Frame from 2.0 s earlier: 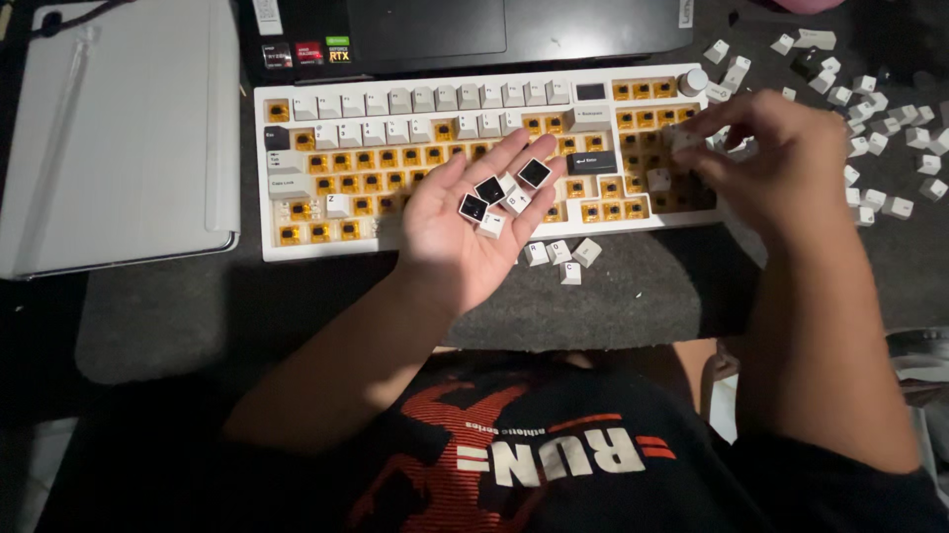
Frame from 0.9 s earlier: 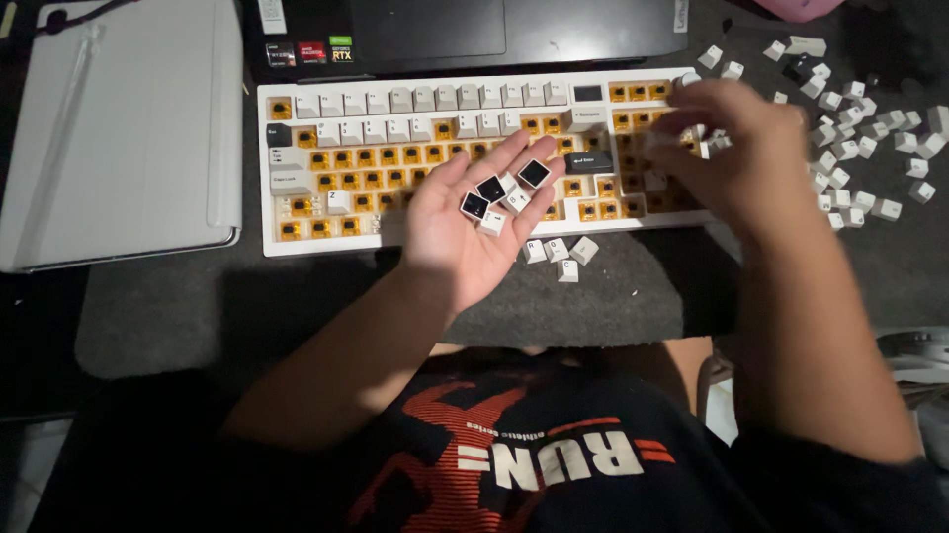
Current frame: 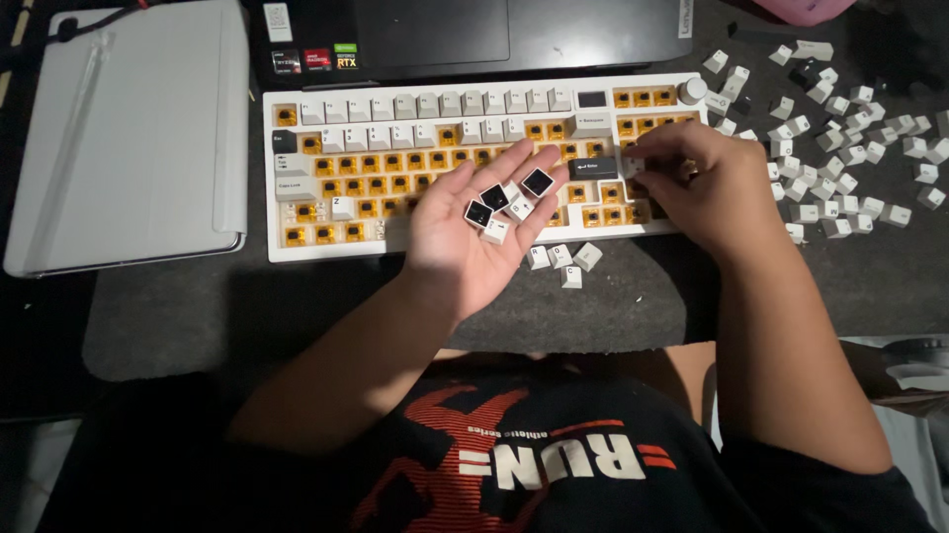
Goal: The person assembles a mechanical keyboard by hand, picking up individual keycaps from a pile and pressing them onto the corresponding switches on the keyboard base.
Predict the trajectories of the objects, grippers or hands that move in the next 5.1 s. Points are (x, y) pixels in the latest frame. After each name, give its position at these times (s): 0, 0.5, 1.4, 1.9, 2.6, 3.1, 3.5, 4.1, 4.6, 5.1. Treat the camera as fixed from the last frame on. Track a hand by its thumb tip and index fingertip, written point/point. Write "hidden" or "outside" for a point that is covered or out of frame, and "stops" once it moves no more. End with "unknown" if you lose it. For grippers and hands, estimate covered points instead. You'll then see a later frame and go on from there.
white numpad 8 keycap: (520, 207) (520, 209) (525, 202) (530, 207) (506, 219) (518, 225) (703, 102) (655, 133) stops
right hand: (637, 177)/(640, 152) (645, 171)/(656, 132) (635, 178)/(619, 165) (556, 231)/(556, 196) (514, 239)/(516, 203) (519, 242)/(518, 211) (701, 109)/(735, 59) (657, 140)/(677, 108) (659, 146)/(687, 107) (652, 152)/(652, 134)

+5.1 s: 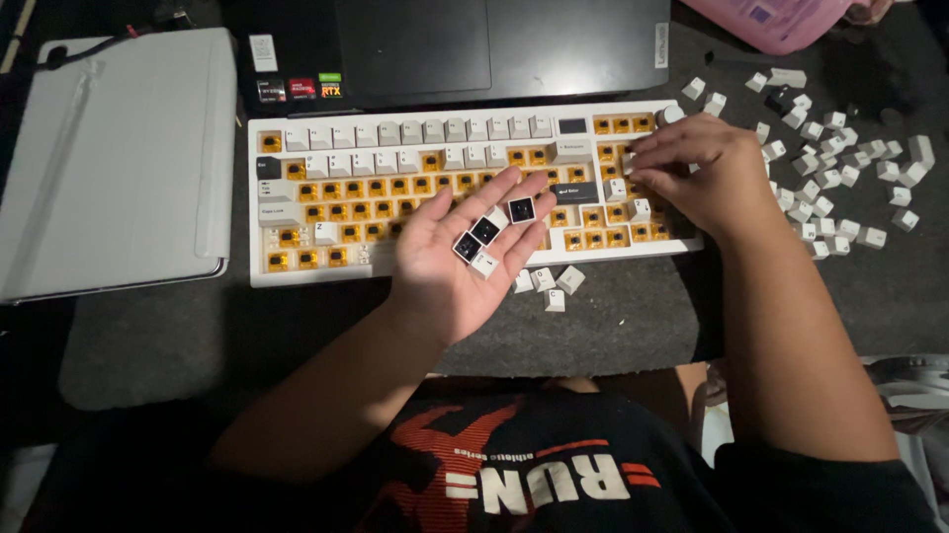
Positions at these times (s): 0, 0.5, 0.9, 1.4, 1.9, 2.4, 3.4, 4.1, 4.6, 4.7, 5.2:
white numpad 7 keycap: (520, 209) (519, 207) (516, 206) (517, 209) (516, 209) (510, 206) (524, 217) (511, 203) (505, 198) (504, 197) (496, 191)
white numpad 5 keycap: (498, 218) (496, 216) (493, 215) (493, 218) (493, 216) (487, 216) (507, 223) (494, 214) (489, 210) (487, 210) (481, 203)
left hand: (447, 186)/(520, 171) (443, 184)/(517, 167) (443, 184)/(510, 170) (445, 188)/(513, 171) (442, 183)/(514, 169) (438, 186)/(506, 167) (451, 181)/(531, 188) (438, 186)/(512, 169) (416, 185)/(504, 164) (412, 186)/(503, 163) (397, 184)/(489, 154)
right hand: (633, 177)/(632, 160) (655, 164)/(639, 160) (679, 165)/(648, 151) (625, 182)/(625, 172) (629, 180)/(630, 167) (663, 176)/(646, 161) (540, 213)/(526, 196) (464, 285)/(487, 258) (488, 294)/(465, 269) (484, 296)/(469, 276) (467, 273)/(506, 253)

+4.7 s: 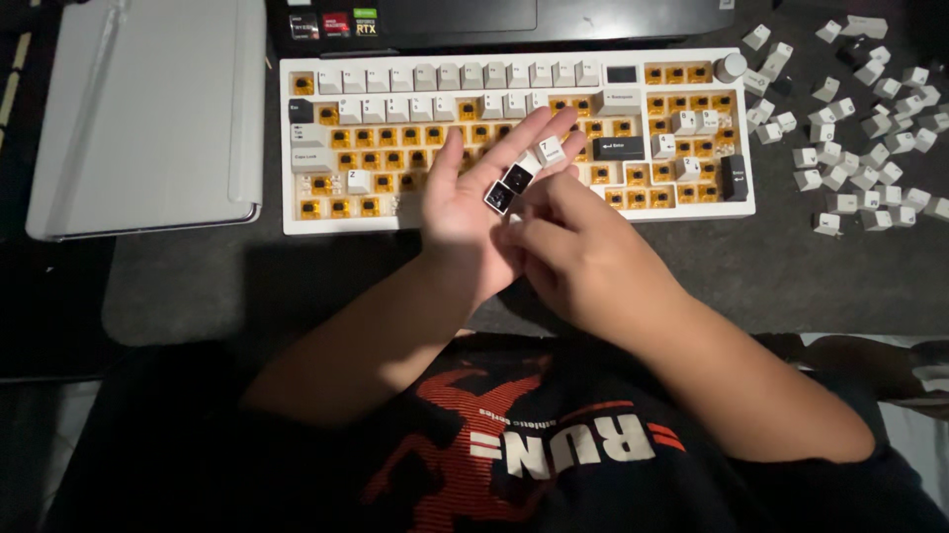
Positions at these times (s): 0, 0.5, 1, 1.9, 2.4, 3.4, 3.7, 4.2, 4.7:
white numpad 1 keycap: (513, 219) (509, 220) (508, 224) (642, 175) (671, 183) hidden hidden (671, 181) (671, 181)
white numpad 7 keycap: (549, 150) (541, 143) (544, 144) (536, 150) (550, 152) (568, 166) (572, 170) (745, 96) (670, 127)
white numpad 6 keycap: (516, 178) (512, 174) (518, 173) (517, 181) (529, 182) (543, 191) stops
white numpad 5 keycap: (529, 163) (523, 155) (522, 157) (513, 163) (525, 162) (542, 172) stops
left hand: (450, 131)/(551, 111) (434, 129)/(536, 101) (438, 126)/(541, 98) (429, 131)/(531, 104) (441, 129)/(550, 102) (457, 126)/(575, 126) stops
right hand: (519, 256)/(505, 233) (502, 230)/(547, 211) (515, 236)/(556, 206) (654, 197)/(694, 175) (681, 193)/(683, 169) (583, 207)/(586, 172) (575, 189)/(578, 139) (750, 90)/(770, 76) (677, 137)/(678, 113)

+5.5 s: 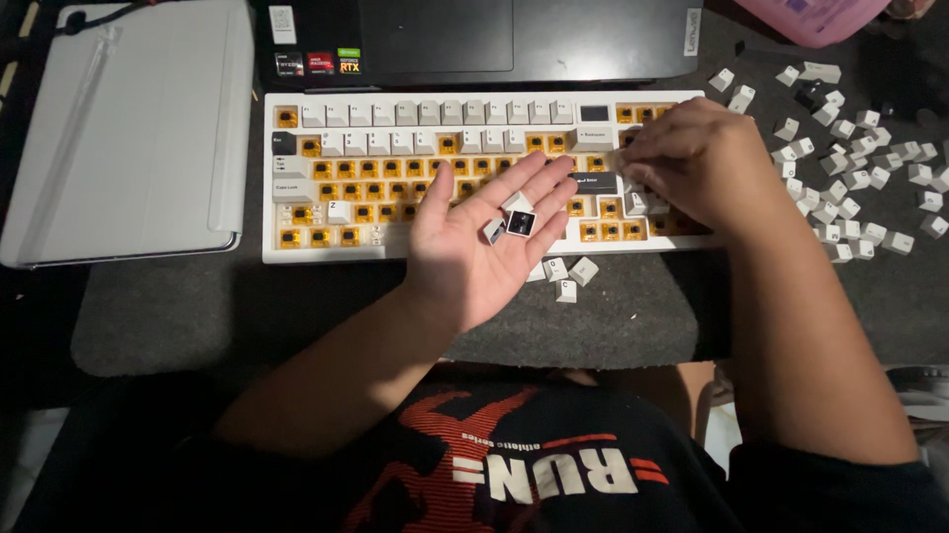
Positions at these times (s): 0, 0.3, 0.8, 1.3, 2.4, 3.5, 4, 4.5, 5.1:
white numpad 6 keycap: (520, 222) (521, 224) (519, 219) (512, 208) (510, 189) (533, 218) (683, 156) (673, 166) (674, 169)
white numpad 5 keycap: (517, 203) (518, 204) (516, 201) (509, 192) (508, 174) (525, 175) (523, 186) (528, 193) (529, 194)
white numpad 3 keycap: (494, 230) (494, 230) (493, 226) (486, 217) (486, 195) (505, 193) (501, 207) (508, 214) (507, 215)
left hand: (445, 159)/(549, 157) (444, 161)/(549, 157) (442, 161)/(546, 153) (431, 152)/(534, 148) (434, 132)/(526, 125) (442, 135)/(541, 119) (443, 147)/(540, 127) (445, 149)/(546, 133) (448, 148)/(549, 130)
right hand: (628, 174)/(624, 152) (630, 171)/(630, 148) (632, 165)/(640, 150) (635, 173)/(633, 153) (618, 184)/(630, 137) (541, 239)/(569, 166) (680, 165)/(703, 152) (681, 175)/(686, 156) (682, 179)/(684, 171)

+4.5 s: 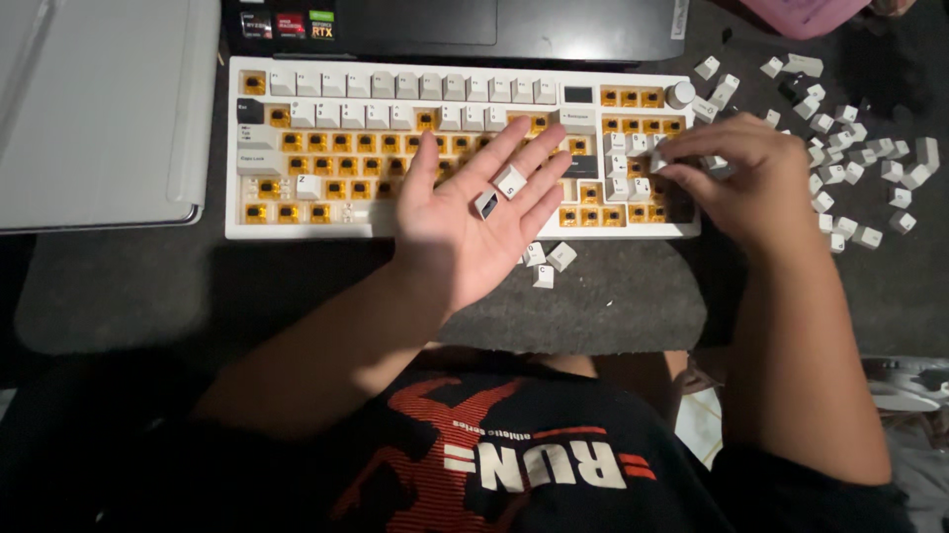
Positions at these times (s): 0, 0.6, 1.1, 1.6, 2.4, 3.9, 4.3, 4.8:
white numpad 5 keycap: (509, 182) (510, 183) (525, 189) (530, 212) (560, 216) (640, 163) (643, 165) (633, 163)
white numpad 3 keycap: (486, 203) (486, 204) (499, 208) (511, 216) (512, 231) (488, 224) (491, 222) (501, 210)
left hand: (422, 131)/(530, 119) (425, 130)/(534, 116) (441, 134)/(551, 134) (460, 136)/(561, 147) (471, 138)/(577, 171) (438, 137)/(542, 140) (437, 131)/(543, 138) (445, 111)/(549, 105)
right hand: (666, 169)/(672, 151) (666, 174)/(669, 166) (646, 173)/(652, 154) (541, 227)/(522, 195) (566, 238)/(537, 211) (654, 168)/(654, 151) (658, 180)/(650, 162) (530, 248)/(530, 214)

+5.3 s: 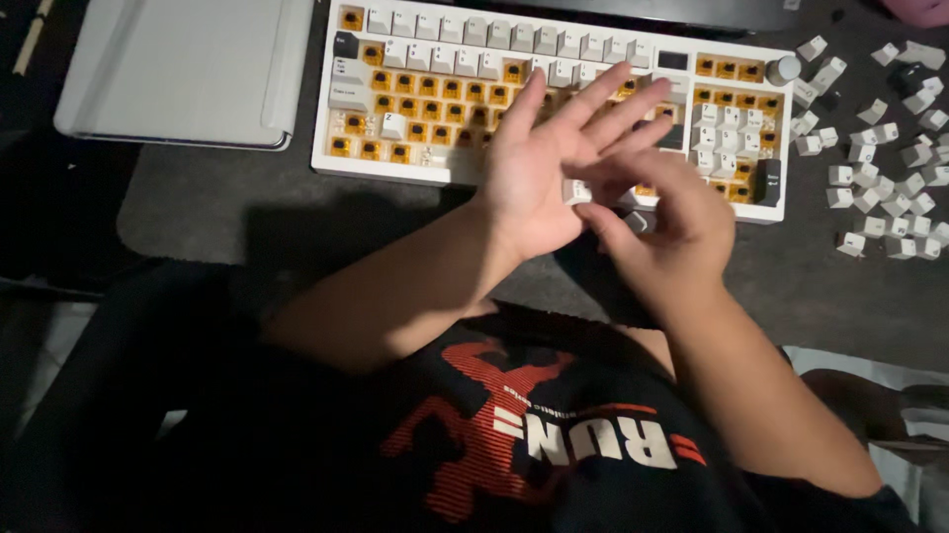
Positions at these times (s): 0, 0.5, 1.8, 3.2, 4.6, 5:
white numpad 3 keycap: (577, 191) (608, 192) (795, 173) (779, 128) stops
white keycap: hidden hidden hidden (551, 206) (528, 146) (562, 162)
left hand: (528, 73)/(631, 64) (573, 83)/(653, 86) (633, 174)/(653, 140) (593, 148)/(612, 121) (547, 159)/(563, 130) (541, 183)/(554, 140)
right hand: (581, 207)/(615, 156) (601, 211)/(648, 157) (746, 204)/(757, 183) (737, 199)/(768, 172) (646, 241)/(657, 203) (578, 183)/(588, 142)

